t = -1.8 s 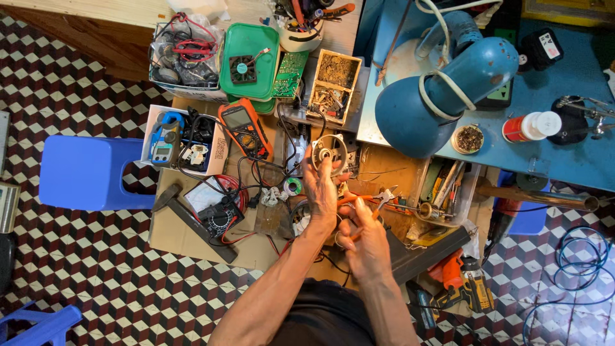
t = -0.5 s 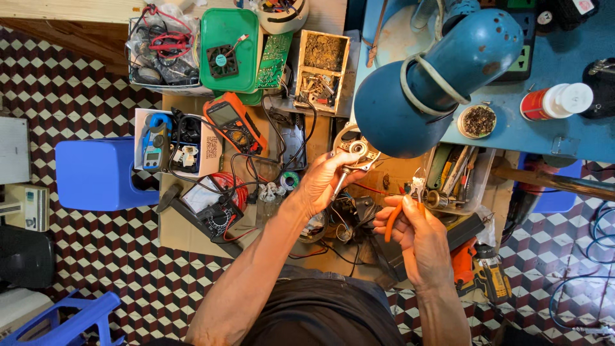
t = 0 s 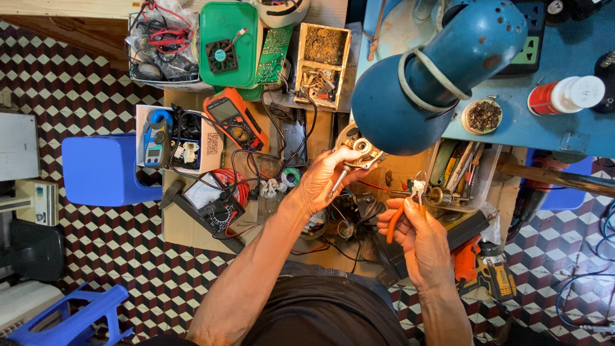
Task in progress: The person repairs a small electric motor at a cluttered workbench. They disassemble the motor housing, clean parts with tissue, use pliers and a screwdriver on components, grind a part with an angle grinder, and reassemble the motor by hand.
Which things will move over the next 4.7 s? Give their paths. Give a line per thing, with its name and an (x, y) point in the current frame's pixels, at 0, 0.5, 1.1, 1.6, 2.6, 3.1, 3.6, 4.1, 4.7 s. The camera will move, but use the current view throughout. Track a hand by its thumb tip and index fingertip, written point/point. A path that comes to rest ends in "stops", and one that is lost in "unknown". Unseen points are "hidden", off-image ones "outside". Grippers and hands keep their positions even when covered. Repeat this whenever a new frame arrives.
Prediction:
metal motor end cap with rod: (359, 147) (361, 151) (365, 158) stops

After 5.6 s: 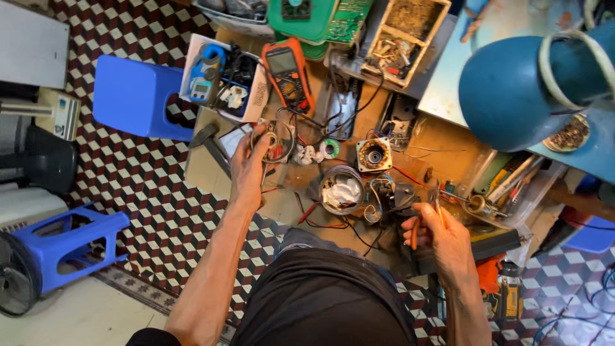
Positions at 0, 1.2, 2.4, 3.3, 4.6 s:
metal motor end cap with rod: (274, 141) (298, 172) stops
motor rotor with steel shaft: (478, 204) (478, 204) (505, 248) (421, 242) (404, 239)
left hand: (266, 139)/(266, 128) (287, 178)/(286, 173) (359, 179)/(380, 145) (373, 181)/(405, 134) (383, 174)/(384, 136)
right hand: (427, 207)/(412, 209) (327, 232)/(332, 221) (490, 257)/(513, 245) (412, 239)/(436, 235) (403, 241)/(409, 236)

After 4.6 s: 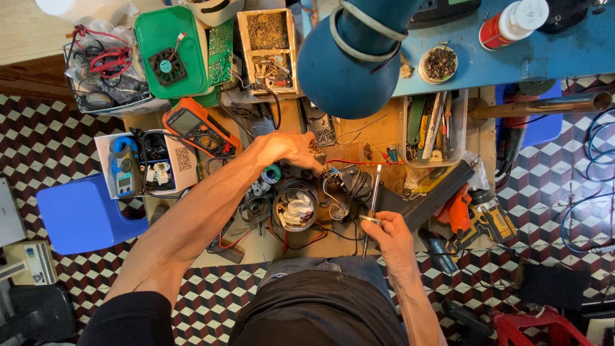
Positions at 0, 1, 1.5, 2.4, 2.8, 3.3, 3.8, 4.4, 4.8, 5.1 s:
motor rotor with steel shaft: (370, 221) (383, 214) (407, 259) (395, 262) (394, 256) (392, 257) (386, 253) (382, 247) (378, 246) (375, 237)
motor housing with stator coils: (313, 154) (328, 193) (337, 198) (337, 211) (340, 216) stops
left hand: (318, 175)/(308, 140) (334, 167)/(341, 189) (324, 177)/(351, 191) (336, 194)/(345, 205) (340, 202)/(344, 210) (342, 205)/(343, 209) (342, 205)/(340, 208) (344, 206)/(344, 212) stops
right hand: (367, 224)/(373, 216) (374, 219)/(391, 206) (395, 270)/(418, 242) (388, 276)/(399, 243) (387, 263)/(398, 245) (382, 269)/(397, 243) (375, 263)/(390, 239) (372, 258)/(384, 236) (383, 237)/(375, 235) (369, 245)/(377, 228)

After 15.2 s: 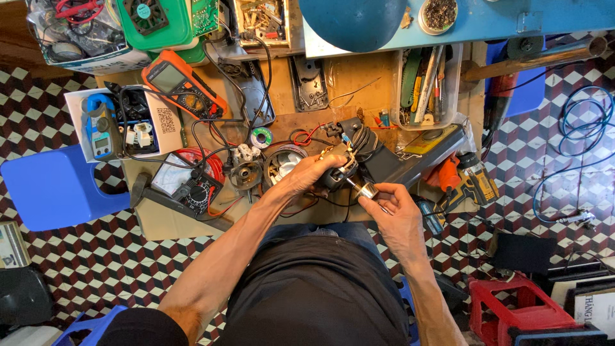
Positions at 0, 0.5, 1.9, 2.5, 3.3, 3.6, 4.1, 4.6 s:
motor rotor with steel shaft: (368, 192) (368, 192) (374, 189) (375, 188) (381, 186) (383, 185) (464, 198) (430, 199)
motor housing with stator coils: (335, 173) (336, 174) (334, 168) (333, 166) (332, 163) (331, 160) (322, 145) (304, 112)
left hand: (340, 158)/(338, 172) (338, 157)/(339, 172) (337, 146)/(342, 161) (337, 145)/(341, 158) (333, 140)/(342, 152) (331, 137)/(339, 148) (340, 133)/(324, 156) (317, 133)/(300, 84)
right hand: (364, 200)/(375, 187) (365, 199)/(375, 187) (370, 203)/(384, 181) (366, 201)/(381, 177) (375, 200)/(390, 178) (376, 199)/(392, 177) (459, 210)/(478, 192) (429, 207)/(441, 194)

